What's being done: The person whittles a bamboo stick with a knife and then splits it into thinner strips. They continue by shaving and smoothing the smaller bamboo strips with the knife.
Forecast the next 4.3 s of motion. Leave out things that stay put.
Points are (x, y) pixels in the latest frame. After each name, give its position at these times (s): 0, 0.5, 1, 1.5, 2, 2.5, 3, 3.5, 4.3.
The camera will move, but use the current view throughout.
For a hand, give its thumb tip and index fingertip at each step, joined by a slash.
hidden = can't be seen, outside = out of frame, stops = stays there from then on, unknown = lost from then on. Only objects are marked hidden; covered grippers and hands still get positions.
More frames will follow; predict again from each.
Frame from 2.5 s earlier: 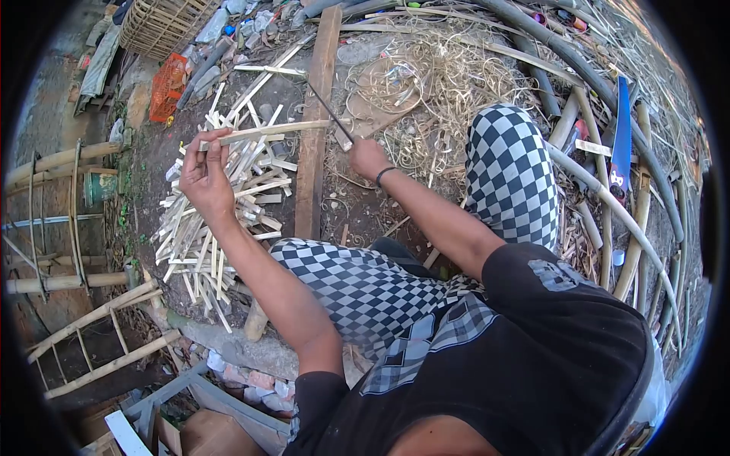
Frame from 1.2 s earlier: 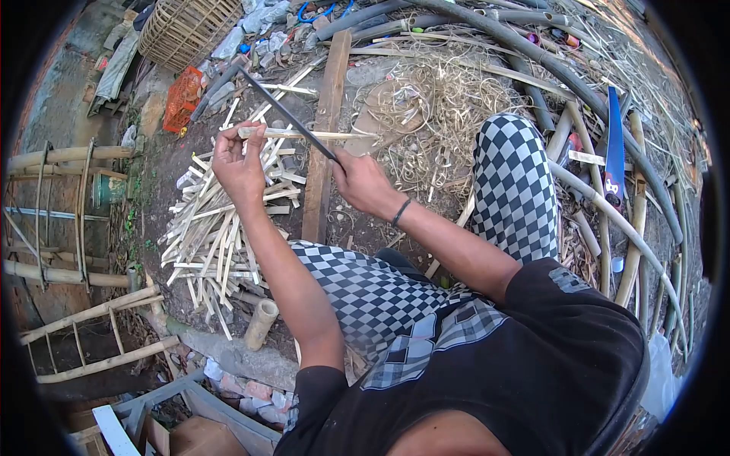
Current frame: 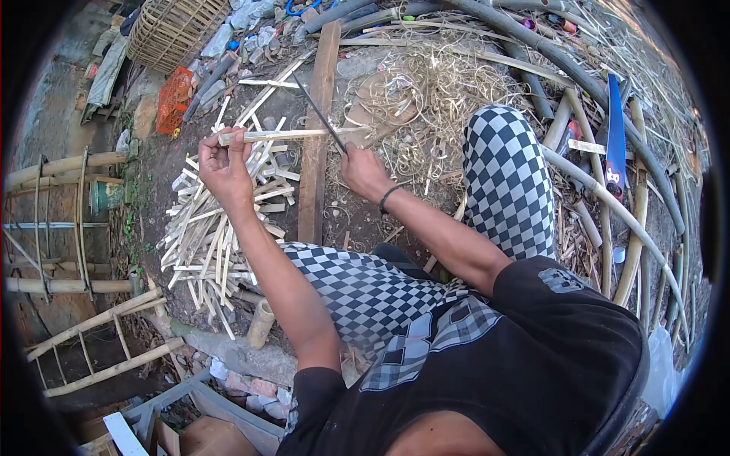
long steel knife: (331, 130) (332, 135) (326, 142) (336, 134) (383, 157) (379, 164) (363, 175) stops
thin bamboo stick: (290, 133) (291, 135) (297, 133) (294, 131) (286, 134) (272, 149) stops
left hand: (240, 128)/(228, 128) (237, 131)/(226, 132) (243, 128)/(230, 128) (248, 123)/(235, 124) (238, 125)/(227, 124) (201, 150)/(197, 155) (193, 164)/(192, 170) stops
right hand: (345, 154)/(349, 151) (348, 153)/(350, 149) (338, 157)/(339, 149) (353, 154)/(354, 147) (390, 173)/(393, 175) (380, 168)/(379, 182) (364, 175)/(366, 185) stops

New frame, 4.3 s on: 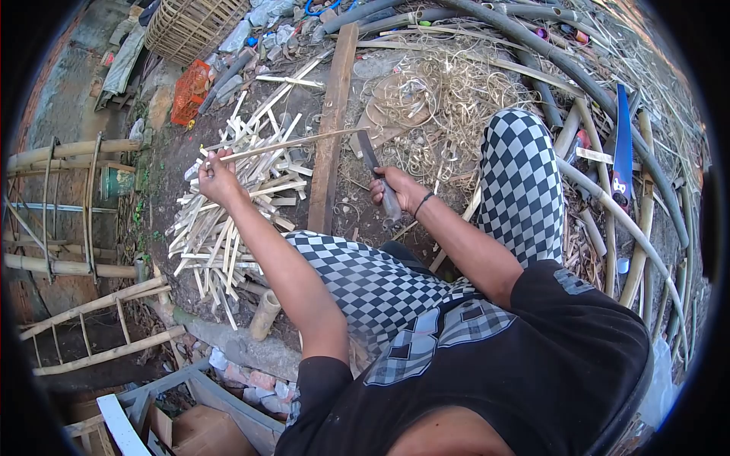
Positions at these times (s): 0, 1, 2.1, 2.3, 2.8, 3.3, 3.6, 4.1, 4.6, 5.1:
long steel knife: (374, 166) (370, 163) (371, 168) (369, 169) (370, 169) (369, 165) (373, 162) (351, 166) (314, 160) (325, 77)
thin bamboo stick: (287, 144) (286, 145) (288, 144) (288, 144) (291, 143) (284, 146) (290, 144) (292, 142) (282, 134) (299, 129)
left hand: (211, 149)/(213, 152) (213, 149)/(214, 150) (210, 150)/(212, 152) (210, 150)/(212, 152) (210, 150)/(212, 152) (209, 152)/(214, 151) (208, 151)/(214, 149) (209, 147)/(212, 149) (229, 122)/(235, 127) (270, 107)/(267, 110)
right hand: (374, 167)/(376, 176) (374, 165)/(375, 174) (371, 169)/(371, 179) (370, 171)/(370, 180) (370, 170)/(372, 180) (374, 167)/(373, 175) (374, 164)/(374, 173) (353, 168)/(354, 180) (326, 168)/(335, 182) (326, 112)/(327, 89)

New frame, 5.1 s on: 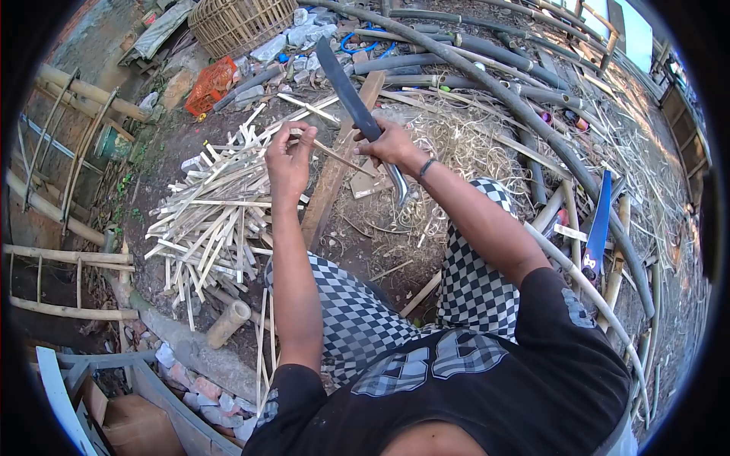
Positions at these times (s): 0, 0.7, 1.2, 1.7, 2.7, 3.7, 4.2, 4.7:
long steel knife: (362, 115) (355, 125) (369, 113) (441, 86) (356, 132) (340, 136) (370, 167) (371, 173)
thin bamboo stick: (332, 153) (340, 147) (343, 147) (332, 154) (330, 147) (332, 144) (324, 156) (314, 159)
left hand: (315, 125)/(308, 127) (329, 121)/(323, 124) (329, 122)/(324, 121) (295, 125)/(291, 123) (306, 123)/(306, 126) (315, 128)/(293, 114) (306, 132)/(286, 120) (291, 139)/(271, 128)
right hand: (353, 146)/(358, 126) (361, 151)/(369, 149) (360, 136)/(363, 132) (422, 95)/(424, 98) (371, 144)/(369, 146) (356, 158)/(359, 149) (377, 177)/(382, 173) (378, 181)/(384, 177)

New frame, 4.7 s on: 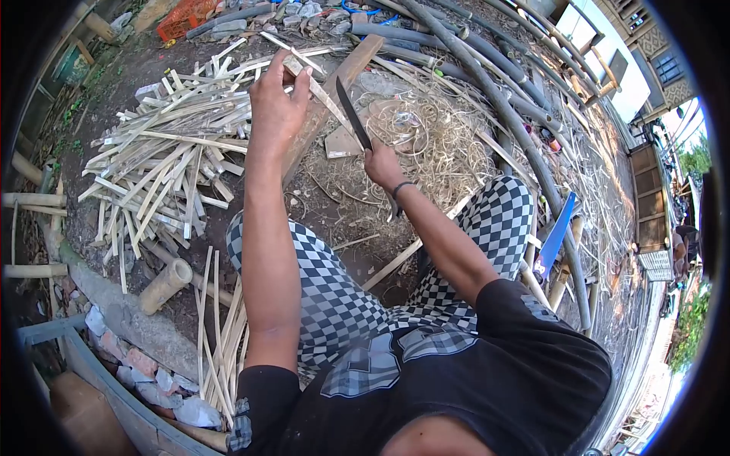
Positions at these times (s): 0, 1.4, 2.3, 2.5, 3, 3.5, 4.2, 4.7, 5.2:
long steel knife: (362, 135) (369, 99) (365, 121) (362, 96) (360, 117) (362, 124) (330, 122) (330, 125) (331, 135)
thin bamboo stick: (326, 100) (358, 106) (353, 106) (352, 99) (348, 100) (339, 86) (319, 105) stops
left hand: (309, 69)/(284, 51) (363, 60)/(346, 61) (355, 50)/(342, 55) (360, 46)/(347, 52) (364, 52)/(347, 54) (330, 39)/(327, 39) (242, 52)/(265, 74) (237, 60)/(258, 74) (239, 62)/(258, 74)
right hand: (367, 145)/(374, 141) (379, 119)/(383, 119) (371, 129)/(376, 127) (364, 115)/(370, 115) (363, 127)/(368, 125) (368, 139)/(373, 141) (342, 144)/(343, 138) (345, 150)/(345, 139) (347, 154)/(345, 144)

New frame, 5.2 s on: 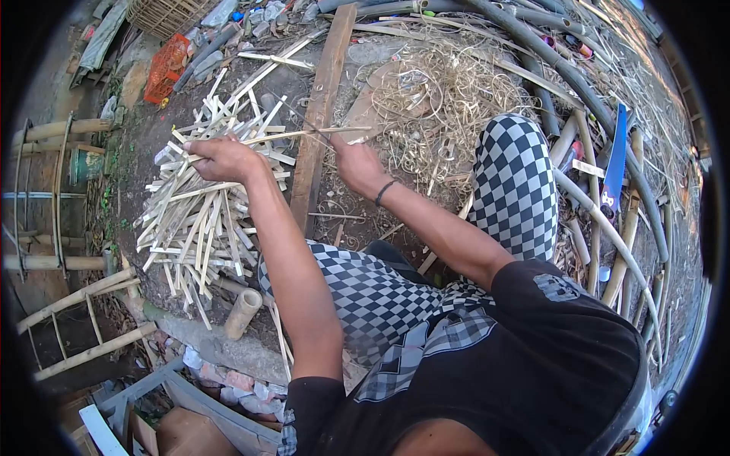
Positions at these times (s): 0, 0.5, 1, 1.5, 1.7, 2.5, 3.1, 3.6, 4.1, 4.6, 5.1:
long steel knife: (324, 139) (382, 142) (302, 119) (297, 144) (300, 136) (358, 138) (375, 143) (298, 122) (304, 151) (346, 140) (349, 142)
thin bamboo stick: (281, 136) (277, 133) (293, 130) (305, 134) (297, 141) (298, 129) (290, 125) (306, 125) (300, 132) (290, 139) (296, 133)
left hand: (186, 142)/(210, 137) (175, 149)/(202, 129) (200, 118)/(231, 122) (203, 135)/(236, 143) (193, 151)/(224, 153) (212, 124)/(235, 135) (196, 125)/(226, 123) (217, 107)/(250, 108) (200, 134)/(238, 135) (186, 149)/(227, 147) (194, 137)/(237, 141)
right hand: (348, 152)/(343, 140) (388, 155)/(394, 153) (331, 151)/(337, 145) (325, 163)/(323, 151) (328, 164)/(322, 151) (365, 154)/(367, 149) (385, 161)/(387, 156) (330, 153)/(331, 144) (326, 168)/(321, 152) (352, 158)/(350, 146) (361, 153)/(358, 144)

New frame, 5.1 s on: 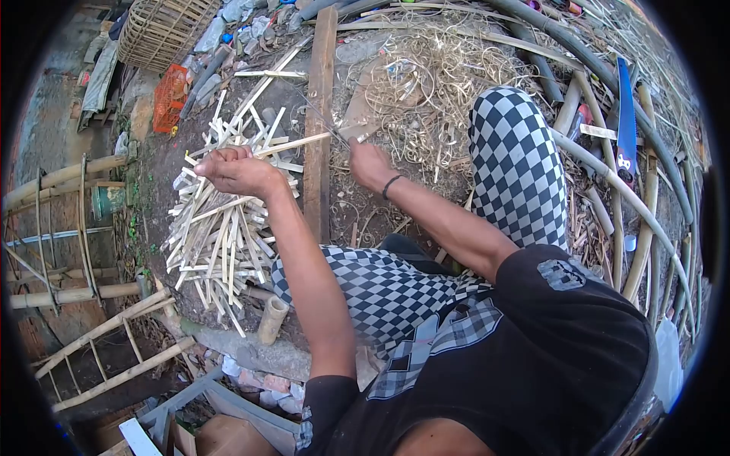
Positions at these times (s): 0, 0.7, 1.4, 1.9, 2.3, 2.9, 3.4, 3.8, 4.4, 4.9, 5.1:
long steel knife: (346, 142) (315, 144) (346, 144) (377, 143) (300, 137) (346, 134) (351, 131) (379, 137) (309, 136) (314, 142) (308, 148)
thin bamboo stick: (281, 147) (278, 147) (279, 145) (288, 137) (294, 139) (284, 149) (285, 144) (290, 143) (283, 146) (290, 144) (291, 143)
left hand: (189, 169)/(229, 164) (188, 168)/(225, 166) (188, 161)/(226, 161) (203, 132)/(226, 138) (210, 133)/(231, 156) (208, 142)/(224, 165) (206, 138)/(222, 160) (199, 149)/(216, 166) (199, 160)/(212, 174) (195, 159)/(211, 172) (197, 153)/(214, 169)
right hand: (359, 152)/(355, 143) (355, 158)/(351, 151) (370, 159)/(369, 152) (380, 159)/(386, 158) (328, 155)/(332, 151) (364, 152)/(362, 142) (365, 150)/(366, 144) (381, 154)/(383, 149) (325, 150)/(325, 147) (332, 152)/(328, 144) (325, 157)/(325, 152)

